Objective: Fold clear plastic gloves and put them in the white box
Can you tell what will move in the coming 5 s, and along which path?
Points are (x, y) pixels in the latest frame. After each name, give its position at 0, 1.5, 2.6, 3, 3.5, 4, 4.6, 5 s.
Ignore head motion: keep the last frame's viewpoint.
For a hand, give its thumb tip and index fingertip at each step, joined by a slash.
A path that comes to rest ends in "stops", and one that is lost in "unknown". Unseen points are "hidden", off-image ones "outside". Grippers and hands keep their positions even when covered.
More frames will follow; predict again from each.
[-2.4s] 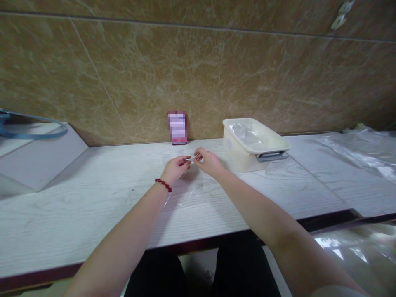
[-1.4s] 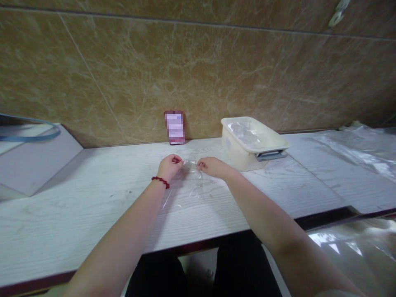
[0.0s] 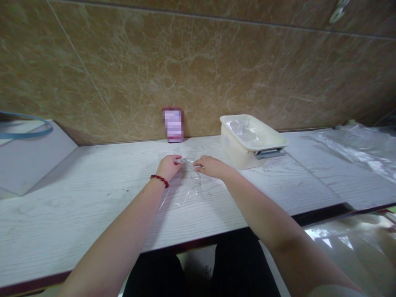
left hand: (180, 163)/(182, 158) (179, 163)/(178, 159) (196, 177)/(187, 167) (198, 178)/(187, 169) (197, 176)/(186, 169) (200, 179)/(194, 164) (201, 183)/(192, 165) (201, 190)/(191, 164)

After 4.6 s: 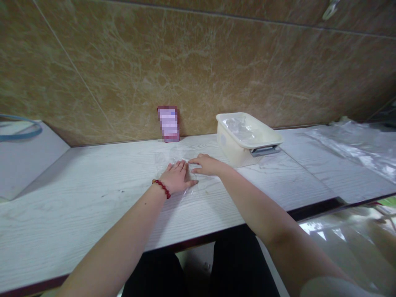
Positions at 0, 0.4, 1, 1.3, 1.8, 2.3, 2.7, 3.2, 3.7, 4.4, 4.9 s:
right hand: (192, 172)/(188, 163) (193, 177)/(188, 162) (195, 157)/(191, 153) (196, 160)/(189, 154) (196, 156)/(188, 151) (190, 154)/(185, 149) (187, 150)/(184, 143) (182, 149)/(178, 144) (196, 182)/(190, 174) (197, 172)/(190, 168) (202, 195)/(194, 189)

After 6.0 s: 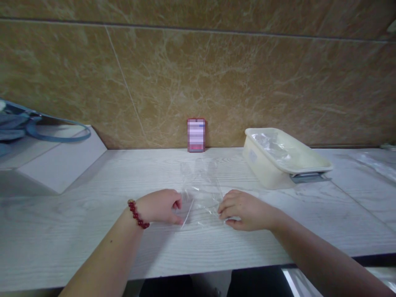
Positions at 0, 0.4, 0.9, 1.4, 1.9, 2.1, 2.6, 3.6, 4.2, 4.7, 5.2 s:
clear plastic glove: (201, 195) (201, 194) (200, 189) (203, 185) (202, 187) (202, 188) (202, 185) (200, 179) (198, 176) stops
left hand: (181, 223)/(179, 210) (184, 220)/(180, 208) (207, 238)/(200, 213) (189, 203)/(189, 205) (191, 211)/(193, 213) (193, 212)/(192, 215) (192, 200)/(192, 188) (186, 175)/(183, 178) (183, 173)/(181, 174) (182, 173)/(179, 170) (192, 176)/(191, 169)
right hand: (229, 222)/(222, 224) (228, 217)/(222, 222) (223, 206)/(218, 206) (221, 215)/(216, 192) (225, 206)/(219, 202) (223, 205)/(216, 202) (220, 192)/(222, 196) (216, 175)/(217, 178) (215, 171)/(215, 171) (214, 170)/(214, 170) (213, 169)/(212, 168)

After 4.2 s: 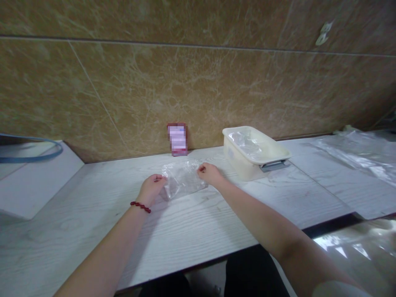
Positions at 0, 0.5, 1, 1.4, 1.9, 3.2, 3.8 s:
left hand: (167, 178)/(165, 179) (167, 177)/(163, 175) (176, 179)/(175, 172) (185, 187)/(185, 178) (185, 187)/(184, 176) (163, 179)/(155, 171) (178, 172)/(176, 164)
right hand: (199, 172)/(199, 172) (198, 170)/(198, 170) (197, 170)/(197, 169) (198, 169)/(197, 169) (189, 171)/(186, 170) (188, 177)/(190, 163) (187, 169)/(186, 163)

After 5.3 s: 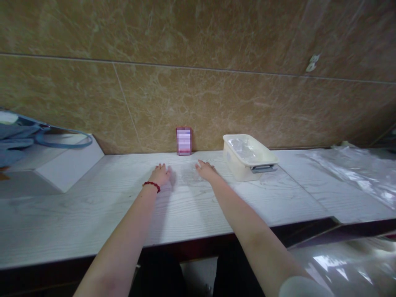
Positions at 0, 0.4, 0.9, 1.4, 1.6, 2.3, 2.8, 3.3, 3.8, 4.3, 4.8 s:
left hand: (170, 170)/(167, 165) (184, 190)/(182, 178) (179, 190)/(183, 184) (184, 174)/(185, 167) (186, 176)/(186, 169) (185, 174)/(186, 171) (195, 179)/(195, 171) (195, 181)/(193, 172) (189, 180)/(190, 181) (192, 184)/(193, 186) (193, 184)/(195, 176)
right hand: (196, 165)/(199, 160) (195, 176)/(194, 169) (200, 184)/(196, 177) (189, 174)/(187, 167) (189, 175)/(187, 167) (204, 174)/(202, 172) (198, 175)/(200, 166) (202, 173)/(205, 165) (203, 180)/(202, 179) stops

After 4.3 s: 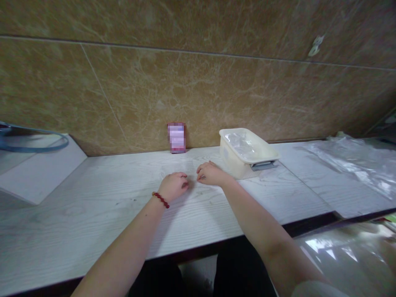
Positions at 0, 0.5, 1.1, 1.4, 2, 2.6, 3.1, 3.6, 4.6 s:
left hand: (188, 186)/(188, 187) (189, 185)/(191, 176) (188, 186)/(189, 181) stops
right hand: (199, 181)/(198, 182) (199, 181)/(197, 181) (200, 181)/(197, 181) (200, 181)/(198, 182) (201, 180)/(199, 181) (202, 178)/(199, 179) (199, 182)/(192, 178) (199, 181)/(189, 177) (201, 180)/(198, 180)

